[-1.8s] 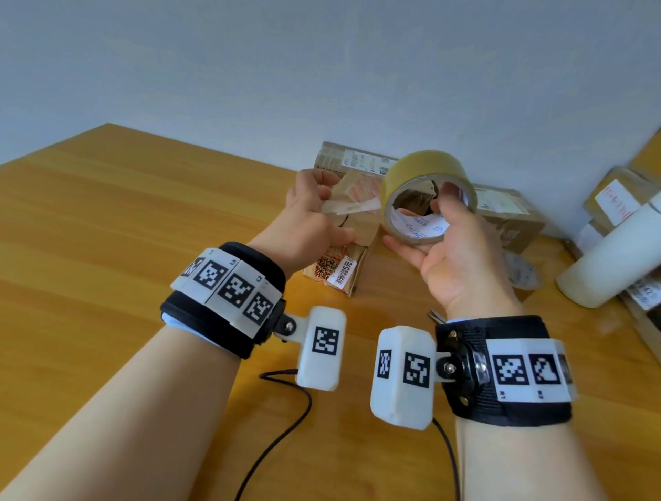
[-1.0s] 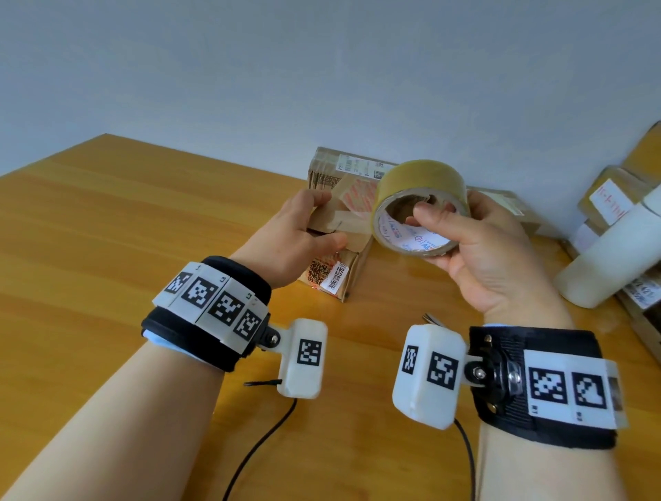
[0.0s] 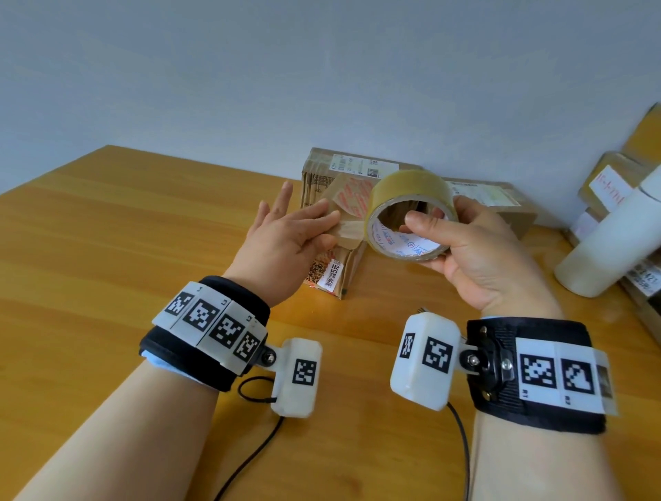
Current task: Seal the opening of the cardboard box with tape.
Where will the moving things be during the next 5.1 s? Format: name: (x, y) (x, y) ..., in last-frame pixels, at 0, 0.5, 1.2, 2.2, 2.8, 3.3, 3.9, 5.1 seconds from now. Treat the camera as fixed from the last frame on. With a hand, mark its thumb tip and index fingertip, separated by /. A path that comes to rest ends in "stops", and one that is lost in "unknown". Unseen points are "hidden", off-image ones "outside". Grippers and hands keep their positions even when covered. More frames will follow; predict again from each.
small cardboard box with red-printed tape: (339, 236) (339, 236) (345, 235) (353, 228) (349, 228) (351, 230) (363, 250) (361, 260)
roll of yellowish packing tape: (411, 216) (410, 219) (414, 231) (422, 235) (420, 235) (417, 234) (406, 196) (363, 205)
left hand: (331, 230)/(340, 202) (332, 247)/(351, 212) (329, 240)/(354, 199) (375, 264)/(381, 213) (373, 274)/(378, 227) (387, 281)/(357, 197) (366, 224)/(376, 203) (346, 250)/(355, 238)
right hand: (405, 221)/(417, 201) (407, 224)/(415, 203) (408, 240)/(432, 229) (410, 250)/(437, 236) (411, 251)/(437, 235) (406, 251)/(425, 230) (402, 241)/(418, 201) (371, 219)/(379, 197)

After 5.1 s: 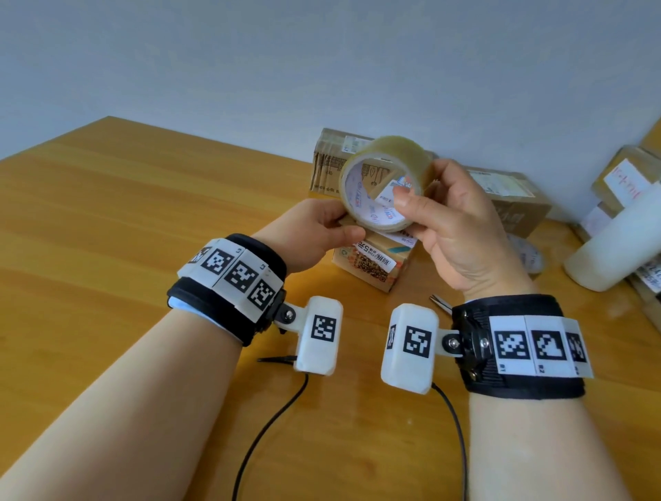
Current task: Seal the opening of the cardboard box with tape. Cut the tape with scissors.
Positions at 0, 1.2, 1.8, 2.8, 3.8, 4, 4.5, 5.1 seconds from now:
small cardboard box with red-printed tape: (376, 244) (385, 246) (383, 234) (338, 227) (335, 234) (335, 234) (324, 229) (305, 219)
roll of yellowish packing tape: (386, 185) (404, 191) (406, 191) (392, 198) (396, 195) (396, 195) (387, 191) (369, 179)
left hand: (361, 232)/(371, 221) (371, 225)/(353, 233) (351, 225)/(367, 214) (375, 269)/(349, 202) (315, 219)/(359, 188) (319, 230)/(361, 194) (327, 238)/(347, 196) (343, 242)/(322, 189)
right hand: (391, 200)/(401, 178) (413, 204)/(434, 177) (418, 202)/(426, 180) (402, 227)/(400, 207) (414, 279)/(410, 261) (428, 291)/(424, 276) (442, 306)/(433, 289) (455, 325)/(445, 302)

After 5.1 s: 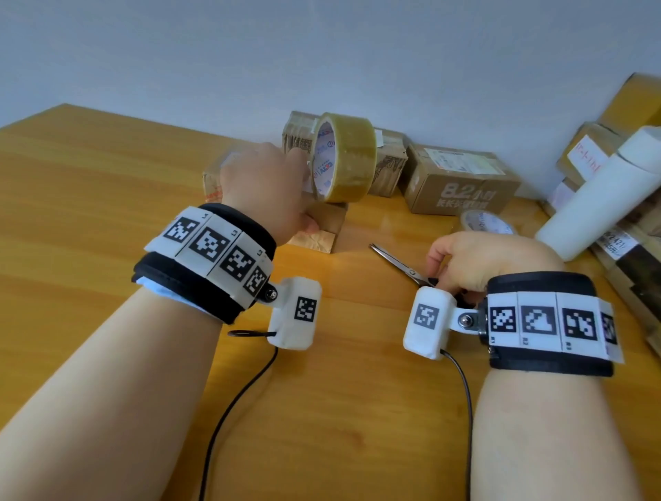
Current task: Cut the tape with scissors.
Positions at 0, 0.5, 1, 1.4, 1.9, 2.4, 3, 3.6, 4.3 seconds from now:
small cardboard box with red-printed tape: (281, 201) (277, 197) (304, 194) stops
roll of yellowish packing tape: (344, 158) (342, 157) (342, 159) (340, 167) (343, 157) (328, 143) (331, 140) (338, 142) (306, 106)
black-handled scissors: (421, 280) (421, 274) (417, 227) (425, 209) (402, 203) (438, 226) (399, 219) (405, 216) (405, 219)
left hand: (321, 224)/(297, 171) (295, 215)/(301, 164) (323, 155)/(316, 135) (308, 155)/(311, 157) (372, 227)/(359, 159) (349, 186)/(354, 179) (353, 177)/(353, 165) (356, 186)/(364, 175) (341, 142)/(351, 143)
right hand: (435, 300)/(423, 278) (426, 294)/(427, 268) (408, 250)/(407, 215) (408, 232)/(410, 210) (385, 212)/(396, 187) (422, 260)/(416, 228) (380, 251)/(376, 213) (386, 242)/(379, 210) (393, 246)/(385, 214)

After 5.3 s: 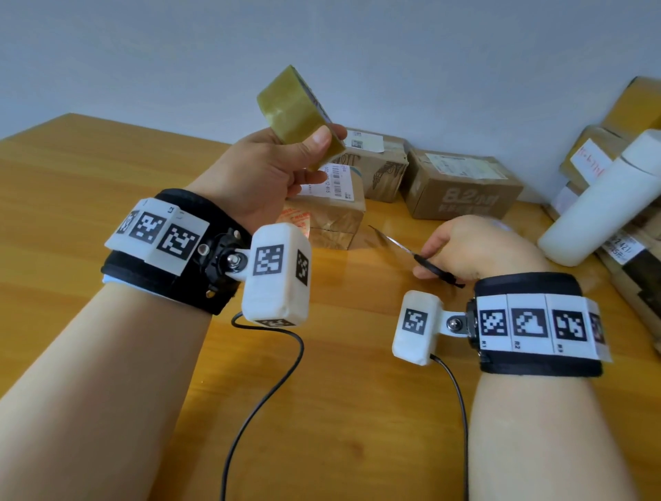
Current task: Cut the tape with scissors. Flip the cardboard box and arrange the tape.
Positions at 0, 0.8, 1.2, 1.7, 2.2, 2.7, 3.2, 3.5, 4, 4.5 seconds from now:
roll of yellowish packing tape: (299, 114) (301, 119) (298, 117) (335, 144) (384, 168) (381, 179) (379, 177) (377, 181) (376, 191) (371, 203)
black-handled scissors: (418, 258) (407, 267) stops
left hand: (331, 131)/(342, 138) (332, 134)/(345, 142) (333, 127)/(342, 138) (330, 112)/(368, 156) (345, 145)/(337, 136) (373, 187)/(377, 177) (374, 191)/(373, 179) (373, 189)/(370, 176) (391, 196)/(378, 179) (386, 192)/(383, 166)
right hand: (412, 269)/(419, 255) (360, 236)/(332, 183) (361, 235)/(342, 182) (370, 170)/(362, 140) (405, 148)/(388, 140) (408, 142)/(397, 119) (392, 147)/(378, 125) (384, 151)/(374, 133) (393, 145)/(383, 149) (391, 152)/(381, 159)

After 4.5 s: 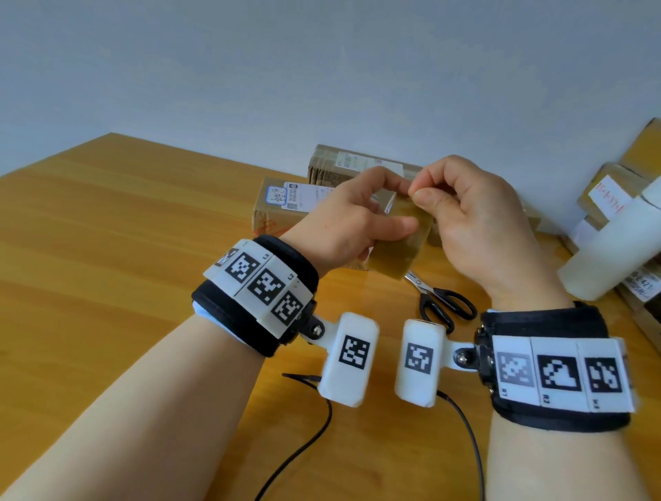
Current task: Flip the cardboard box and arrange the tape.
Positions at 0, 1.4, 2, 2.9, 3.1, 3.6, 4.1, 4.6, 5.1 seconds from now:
small cardboard box with red-printed tape: (313, 219) (313, 219) (329, 223) (333, 245) (333, 243) (341, 214) stops
roll of yellowish packing tape: (398, 234) (397, 207) (430, 256) hidden hidden (418, 267) stops
left hand: (409, 223)/(407, 198) (410, 213)/(397, 135) (308, 231)/(325, 195) (311, 246)/(340, 218) (307, 245)/(337, 210) (304, 183)/(277, 157) (300, 180)/(303, 178) (289, 194)/(294, 188) (290, 193)/(292, 187)
right hand: (416, 186)/(406, 192) (407, 189)/(436, 161) (452, 258)/(429, 237) (370, 261)/(360, 207) (379, 264)/(363, 211) (394, 202)/(388, 203) (380, 216)/(377, 208) (357, 223)/(370, 197) (381, 204)/(380, 206)

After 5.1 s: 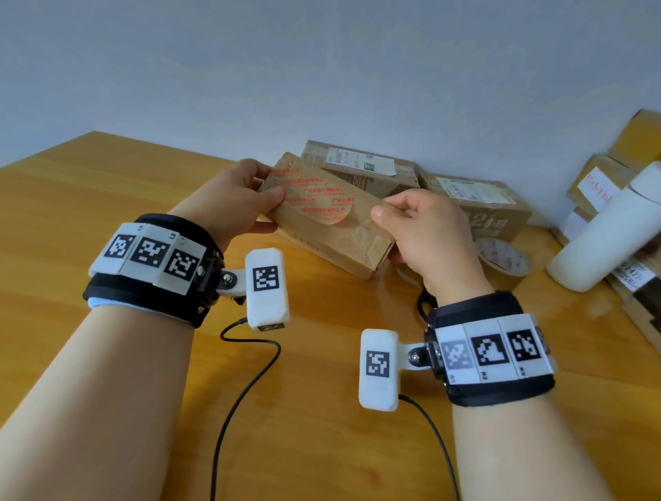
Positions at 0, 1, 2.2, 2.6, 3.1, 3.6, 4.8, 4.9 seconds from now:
small cardboard box with red-printed tape: (330, 215) (337, 215) (343, 179) (336, 170) (341, 181) (344, 174) (333, 231) (333, 231)
roll of yellowish packing tape: (409, 272) (409, 272) (409, 272) (409, 272) (409, 272) (409, 272) (420, 254) (421, 253)
left hand: (281, 189)/(283, 183) (288, 189)/(294, 188) (311, 221)/(298, 96) (293, 185)/(276, 116) (271, 147)/(287, 191) (268, 166)/(294, 206) (339, 229)/(344, 185) (341, 230)/(347, 198)
right hand: (374, 199)/(372, 202) (355, 253)/(390, 172) (386, 244)/(391, 186) (404, 204)/(429, 155) (418, 162)/(420, 132) (412, 173)/(439, 105) (428, 260)/(416, 232) (434, 269)/(421, 234)

